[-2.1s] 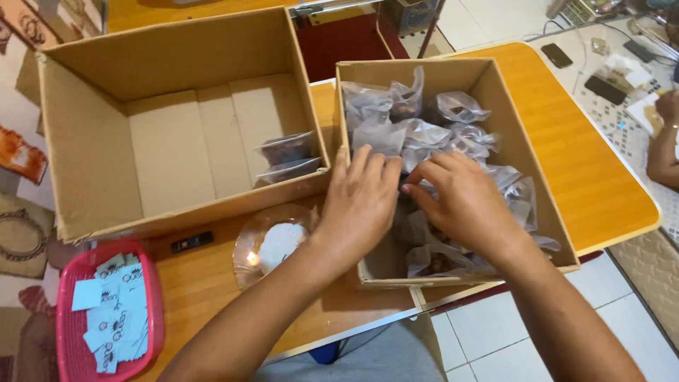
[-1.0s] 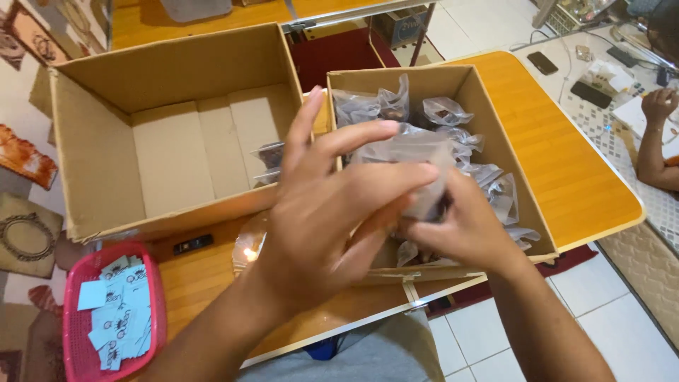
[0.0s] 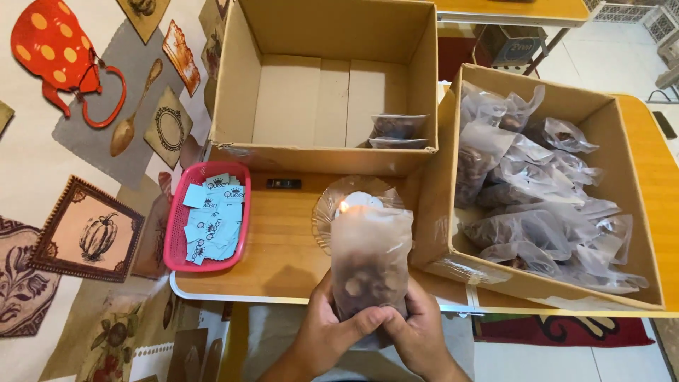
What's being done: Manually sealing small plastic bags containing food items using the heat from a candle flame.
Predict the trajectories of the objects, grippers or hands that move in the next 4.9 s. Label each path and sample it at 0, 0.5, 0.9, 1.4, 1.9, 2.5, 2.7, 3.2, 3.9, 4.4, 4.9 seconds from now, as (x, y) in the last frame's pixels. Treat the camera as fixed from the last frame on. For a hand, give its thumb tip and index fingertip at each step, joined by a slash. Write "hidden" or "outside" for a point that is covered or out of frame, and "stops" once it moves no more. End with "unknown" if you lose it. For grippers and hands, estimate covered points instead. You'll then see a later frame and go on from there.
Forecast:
translucent plastic bag of brown snacks: (370, 271) (371, 271) (357, 266) (370, 284) (347, 263) (351, 251) (347, 241) (349, 246) (349, 255) (359, 302) (353, 303)
left hand: (385, 310)/(375, 276) (383, 305)/(371, 295) (369, 287)/(371, 266) (379, 308)/(367, 305) (366, 291)/(364, 272) (375, 280)/(371, 263) (373, 267)/(368, 252) (375, 269)/(365, 280) (360, 273)/(353, 256) (343, 299)/(355, 292) (339, 278)/(355, 274)
right hand: (384, 311)/(374, 278) (387, 295)/(373, 290) (382, 284)/(372, 269) (385, 297)/(384, 277) (369, 305)/(360, 292) (372, 293)/(369, 276) (377, 292)/(369, 272) (357, 306)/(352, 285) (374, 284)/(372, 272) (410, 290)/(410, 287) (396, 285)/(397, 282)

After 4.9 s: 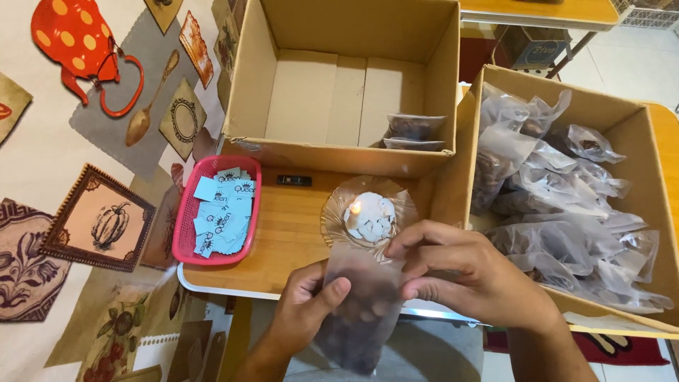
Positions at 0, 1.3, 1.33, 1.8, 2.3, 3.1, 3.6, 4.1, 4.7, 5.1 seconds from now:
translucent plastic bag of brown snacks: (361, 308) (373, 296) (375, 293) (319, 237) (356, 235) (386, 313) (362, 304) (362, 303) (356, 272) (353, 284)
left hand: (346, 281)/(363, 277) (375, 333)/(374, 287) (375, 331)/(373, 293) (338, 271)/(338, 254) (365, 275)/(364, 258) (358, 357)/(376, 325) (344, 322)/(365, 299) (346, 308)/(362, 271) (352, 285)/(353, 253) (349, 279)/(356, 257)
right hand: (407, 294)/(408, 290) (370, 256)/(368, 259) (371, 256)/(369, 257) (362, 269)/(366, 211) (375, 283)/(375, 244) (438, 282)/(401, 296) (407, 286)/(408, 290) (407, 313)/(399, 306) (394, 256)/(388, 247) (385, 264)/(381, 261)

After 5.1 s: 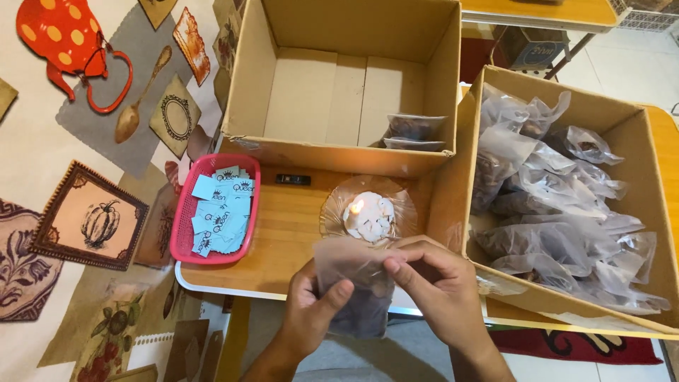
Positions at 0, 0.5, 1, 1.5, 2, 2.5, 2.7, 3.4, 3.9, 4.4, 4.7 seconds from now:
translucent plastic bag of brown snacks: (355, 286) (321, 286) (270, 280) (252, 302) (246, 290) (252, 290) (265, 286) (353, 278) (360, 278) (366, 282) (367, 284)
light blue Queen paper label: hidden hidden hidden hidden hidden (204, 210) (225, 201) (370, 259) (373, 267) (372, 282) (370, 287)
left hand: (351, 282)/(358, 259) (335, 325)/(340, 268) (286, 310)/(287, 286) (261, 326)/(258, 298) (257, 314)/(258, 296) (261, 317)/(264, 300) (272, 315)/(276, 294) (361, 316)/(368, 274) (369, 317)/(371, 290) (375, 316)/(376, 291) (371, 322)/(380, 287)
right hand: (388, 266)/(384, 263) (357, 250)/(354, 258) (292, 203)/(281, 220) (230, 220)/(228, 200) (219, 232)/(223, 202) (217, 205)/(221, 205) (239, 203)/(234, 189) (386, 255)/(382, 249) (378, 270)/(365, 260) (385, 274)/(388, 274) (379, 272)/(410, 283)

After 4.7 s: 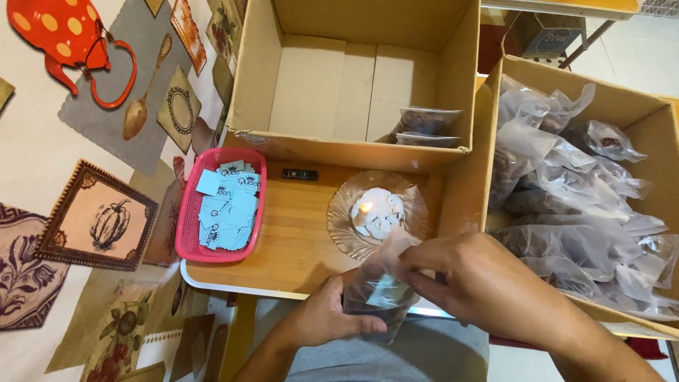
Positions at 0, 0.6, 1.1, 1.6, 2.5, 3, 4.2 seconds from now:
translucent plastic bag of brown snacks: (382, 286) (378, 286) (378, 290) (375, 297) (371, 302) (377, 277) (383, 299)
light blue Queen paper label: (387, 292) (381, 296) (381, 308) (367, 318) (359, 325) (378, 305) (386, 316)
left hand: (386, 326)/(394, 288) (383, 326)/(387, 278) (374, 324)/(383, 279) (357, 348)/(377, 306) (355, 349)/(368, 311) (381, 316)/(383, 276) (354, 273)/(359, 263)
right hand: (396, 276)/(429, 287) (391, 286)/(391, 284) (392, 274)/(395, 275) (411, 283)/(402, 278) (428, 296)/(421, 303) (408, 267)/(404, 253) (424, 261)/(422, 255)

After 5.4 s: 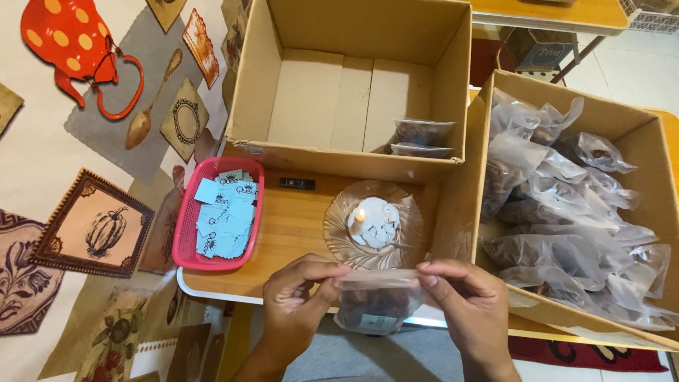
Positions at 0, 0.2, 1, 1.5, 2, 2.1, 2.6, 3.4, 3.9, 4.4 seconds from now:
translucent plastic bag of brown snacks: (378, 301) (378, 303) (376, 291) (376, 282) (378, 282) (377, 281) (374, 289) (366, 294) (366, 285) (374, 297)
left hand: (341, 278)/(347, 270) (340, 283)/(346, 283) (343, 288)/(344, 280) (338, 281)/(343, 271) (339, 276)/(342, 273) (338, 275)/(340, 276) (342, 292)/(342, 291) (363, 290)/(367, 283) (334, 273)/(337, 271) (339, 280)/(343, 273)
right hand: (424, 277)/(425, 269) (426, 281)/(424, 278) (415, 288)/(413, 280) (415, 277)/(411, 269) (417, 275)/(415, 262) (417, 275)/(414, 264) (422, 278)/(423, 278) (377, 295)/(375, 283) (414, 281)/(411, 277) (420, 278)/(422, 272)

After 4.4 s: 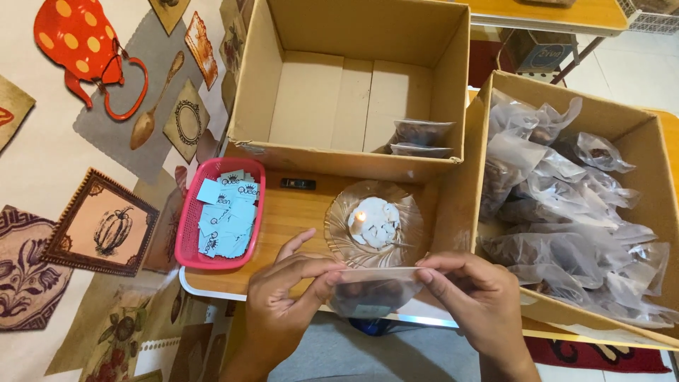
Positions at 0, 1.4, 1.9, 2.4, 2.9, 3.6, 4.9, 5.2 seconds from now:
translucent plastic bag of brown snacks: (373, 293) (376, 291) (375, 291) (377, 280) (372, 297) (368, 304) (373, 317) (374, 311)
light blue Queen paper label: (371, 311) hidden (376, 303) hidden hidden (368, 317) (376, 333) (376, 327)
left hand: (339, 276)/(343, 270) (341, 280)/(338, 250) (332, 270)/(341, 275) (354, 280)/(354, 280) (370, 292)/(367, 283) (338, 286)/(343, 271) (337, 293)/(343, 295) (329, 293)/(339, 307)
right hand: (419, 275)/(421, 269) (417, 287)/(418, 278) (422, 266)/(417, 270) (405, 285)/(402, 251) (377, 295)/(375, 285) (420, 283)/(420, 278) (425, 293)/(420, 292) (424, 291)/(416, 300)

